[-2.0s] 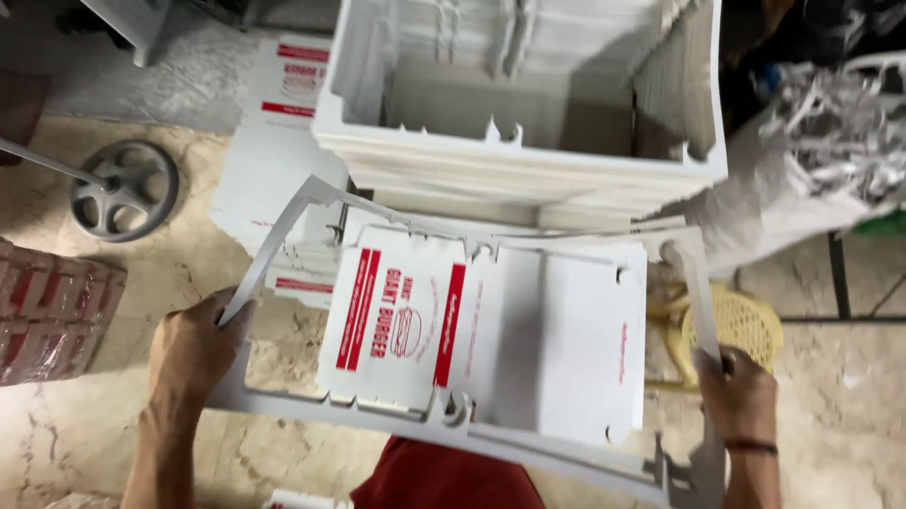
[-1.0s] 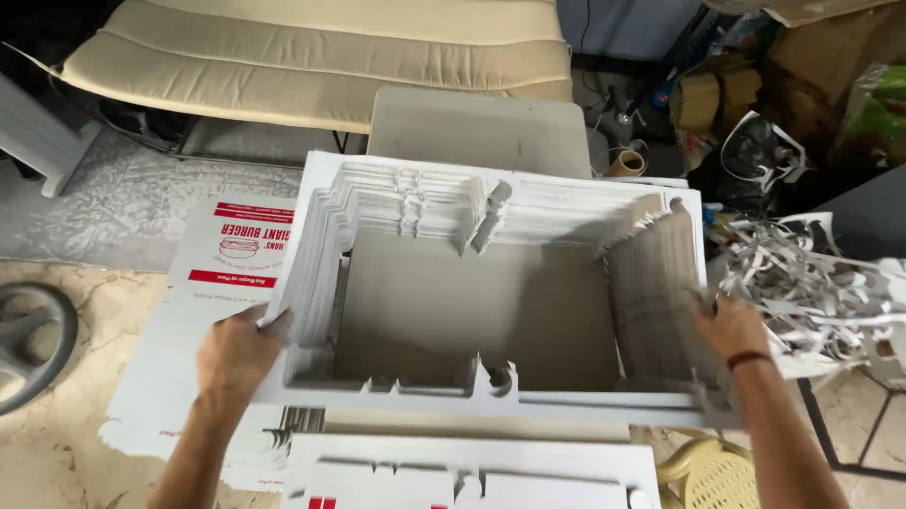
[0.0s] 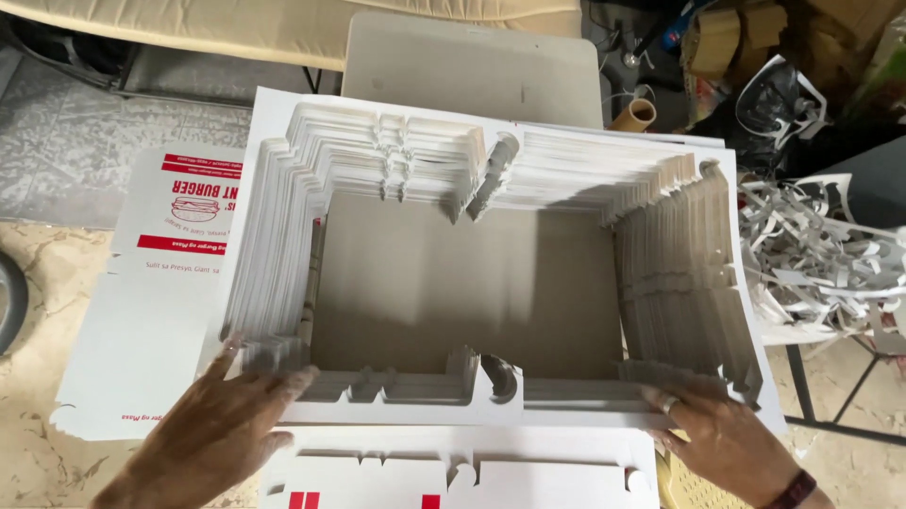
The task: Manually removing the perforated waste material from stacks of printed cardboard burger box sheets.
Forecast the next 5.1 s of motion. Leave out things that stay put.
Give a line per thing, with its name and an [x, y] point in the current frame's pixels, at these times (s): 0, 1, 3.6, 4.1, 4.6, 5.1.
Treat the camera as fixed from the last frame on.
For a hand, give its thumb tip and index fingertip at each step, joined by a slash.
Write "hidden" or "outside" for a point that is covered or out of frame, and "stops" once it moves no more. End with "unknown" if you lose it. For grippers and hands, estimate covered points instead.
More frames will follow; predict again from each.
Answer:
white cardboard waste frames: [495, 269] [416, 320] stops
bunch of cut-out burger box blanks: [453, 485] outside [166, 283] [163, 331] stops
bunch of printed burger box sheets with borders: hidden outside outside outside outside [469, 508]
left hand: [290, 443]/[310, 365] outside unknown
right hand: [650, 436]/[647, 390] outside [186, 412]/[186, 414] outside outside outside

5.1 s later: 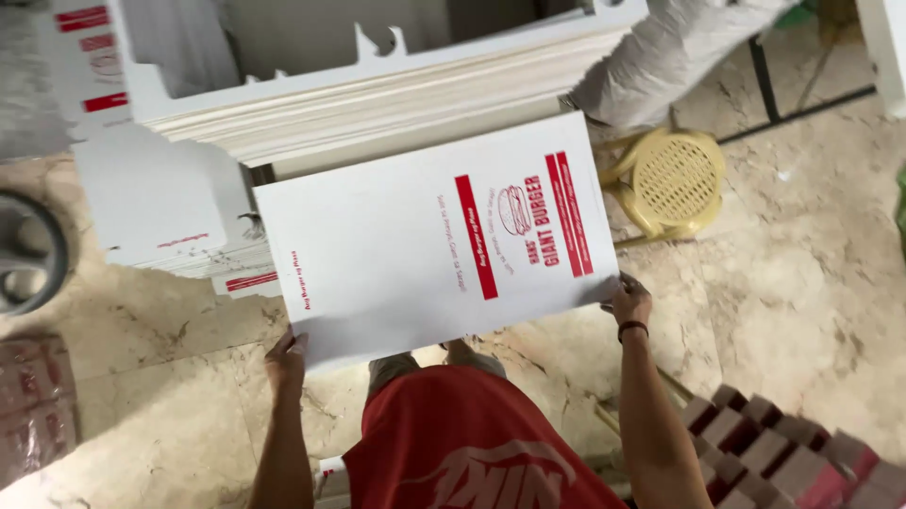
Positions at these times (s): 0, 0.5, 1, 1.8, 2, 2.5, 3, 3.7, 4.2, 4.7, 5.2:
bunch of printed burger box sheets with borders: [442, 238] [448, 239] [450, 233] [421, 245] [430, 244] [447, 238] [437, 237] [445, 233] [443, 238] [444, 225] [442, 233]
left hand: [305, 330]/[290, 324] [308, 331]/[298, 328] [308, 329]/[289, 321] [340, 342]/[370, 331] [366, 327]/[383, 324] [356, 314]/[363, 321] [356, 320]/[361, 324] [423, 309]/[434, 302] [415, 324]/[422, 319] [452, 320]/[449, 313] [571, 261]/[543, 201]
right hand: [618, 278]/[619, 271] [616, 276]/[616, 272] [619, 273]/[622, 272] [564, 317]/[528, 330] [607, 318]/[561, 320] [620, 287]/[618, 280] [619, 286]/[618, 282] [653, 268]/[628, 274] [617, 279]/[584, 270] [601, 276]/[599, 274] [600, 280]/[599, 313]

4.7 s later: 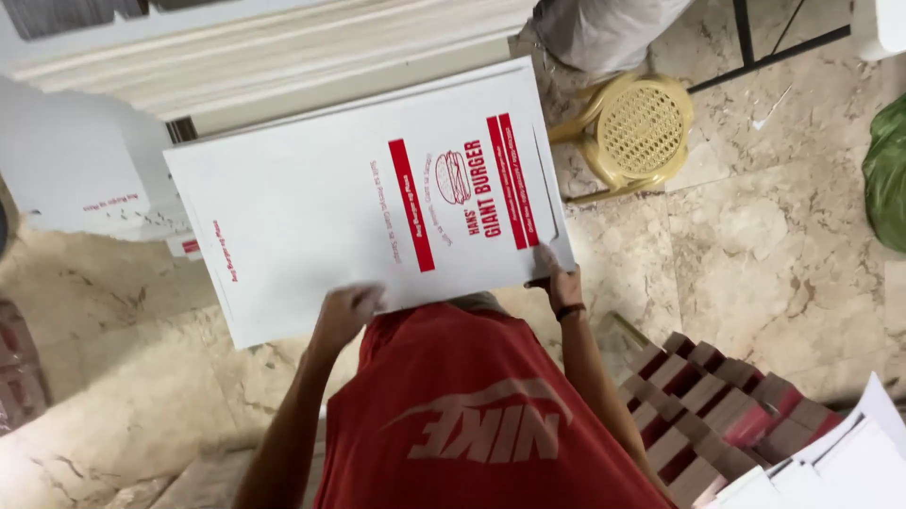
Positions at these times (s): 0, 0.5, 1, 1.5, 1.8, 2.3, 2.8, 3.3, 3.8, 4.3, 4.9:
bunch of printed burger box sheets with borders: [375, 205] [370, 217] [363, 213] [366, 225] [364, 218] [373, 218] [380, 220] [379, 230] [393, 228] [386, 218] [387, 222]
left hand: [385, 305]/[384, 297] [510, 242]/[480, 178] [489, 190]/[479, 135] [476, 162]/[479, 121] [478, 205]/[509, 165] [475, 200]/[498, 162] [477, 204]/[502, 168] [419, 276]/[447, 252] [378, 323]/[421, 295] [445, 312]/[455, 279] [391, 288]/[438, 282]
right hand: [542, 256]/[542, 252] [535, 263]/[532, 297] [559, 263]/[547, 261] [528, 165]/[546, 196] [521, 169]/[536, 190] [514, 112]/[528, 110] [501, 137]/[517, 125] [607, 264]/[599, 273] [433, 322]/[442, 326] [431, 313]/[430, 323] [427, 305]/[435, 307]

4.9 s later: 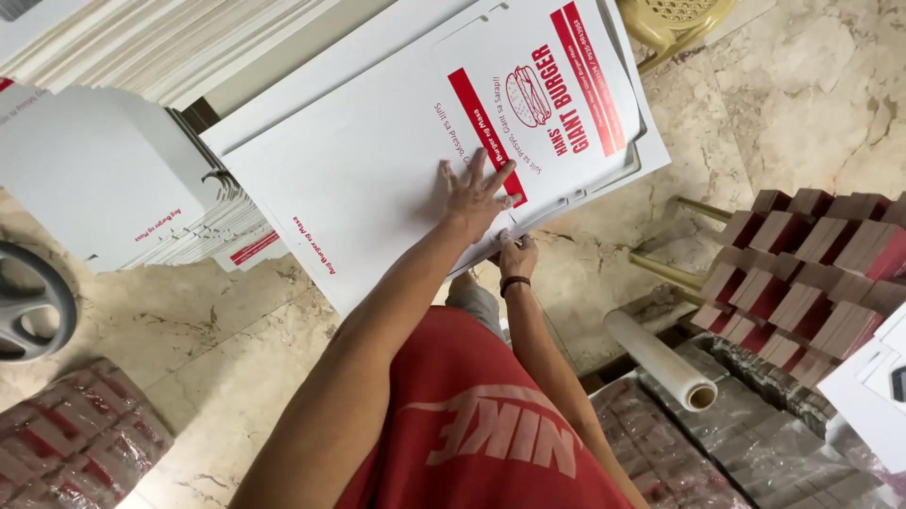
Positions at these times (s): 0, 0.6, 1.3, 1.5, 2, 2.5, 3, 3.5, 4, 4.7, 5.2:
bunch of printed burger box sheets with borders: [442, 148] [448, 147] [451, 135] [461, 142] [463, 149] [442, 162] [443, 152] [441, 152] [428, 163] [451, 179] [559, 272]
left hand: [474, 215]/[520, 193] [490, 205]/[526, 159] [468, 216]/[505, 172] [469, 208]/[505, 172] [398, 262]/[412, 221] [351, 300]/[379, 245] [340, 283]/[383, 237] [341, 279]/[386, 242] [335, 281]/[366, 209] [324, 182]/[301, 150] [434, 332]/[437, 336]
right hand: [506, 226]/[512, 227] [504, 215]/[513, 248] [496, 216]/[505, 241] [503, 229]/[500, 243] [510, 243]/[505, 253] [376, 299]/[370, 328] [377, 294]/[373, 318] [358, 309]/[359, 339] [287, 336]/[301, 379] [441, 292]/[440, 300] [662, 387]/[661, 355]

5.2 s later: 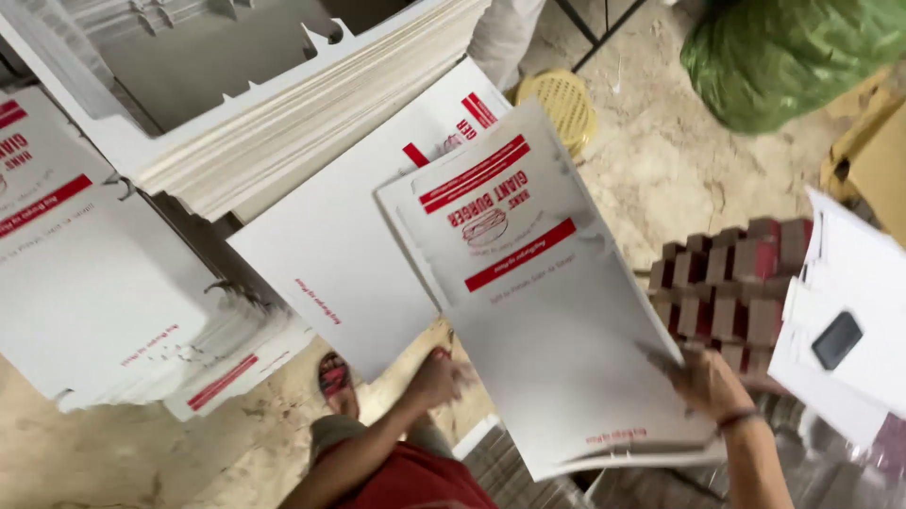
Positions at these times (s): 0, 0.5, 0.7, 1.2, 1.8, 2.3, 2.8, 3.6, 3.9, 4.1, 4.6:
bunch of printed burger box sheets with borders: [545, 297] [565, 342] [532, 310] [418, 248] [428, 231] [440, 227] [430, 224] [418, 221] [420, 219] [419, 211] [426, 207]
left hand: [447, 387]/[452, 390] [373, 290]/[386, 259] [298, 334]/[300, 306] [291, 281]/[245, 279] [346, 341]/[329, 341] [292, 272]/[248, 283] [275, 243]/[223, 246] [251, 243]/[249, 227] [265, 244]/[255, 233] [250, 245]/[261, 225] [255, 235]/[254, 226]
right hand: [656, 362]/[645, 340] [778, 371]/[766, 361] [763, 279]/[731, 268] [473, 135]/[471, 121] [569, 191]/[568, 189] [559, 188]/[560, 191] [558, 183]/[563, 188] [562, 176]/[558, 173] [547, 162]/[557, 158] [507, 122]/[505, 89] [509, 99]/[504, 72]

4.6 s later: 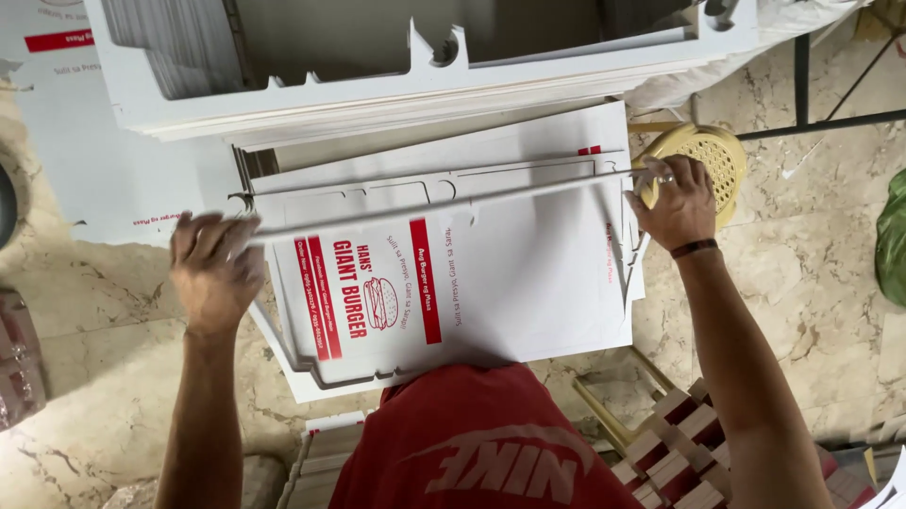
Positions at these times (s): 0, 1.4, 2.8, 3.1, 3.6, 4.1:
bunch of printed burger box sheets with borders: [450, 280] [443, 267] [461, 263] [458, 259] [456, 262] [448, 271]
left hand: [255, 225]/[257, 217] [598, 315]/[622, 271] [590, 318]/[615, 275] [581, 313]/[608, 269] [558, 310]/[580, 278] [438, 343]/[464, 295]
right hand: [629, 193]/[643, 164] [611, 304]/[623, 303] [619, 319]/[603, 324] [604, 319]/[608, 328] [624, 322]/[601, 334] [476, 347]/[473, 341]

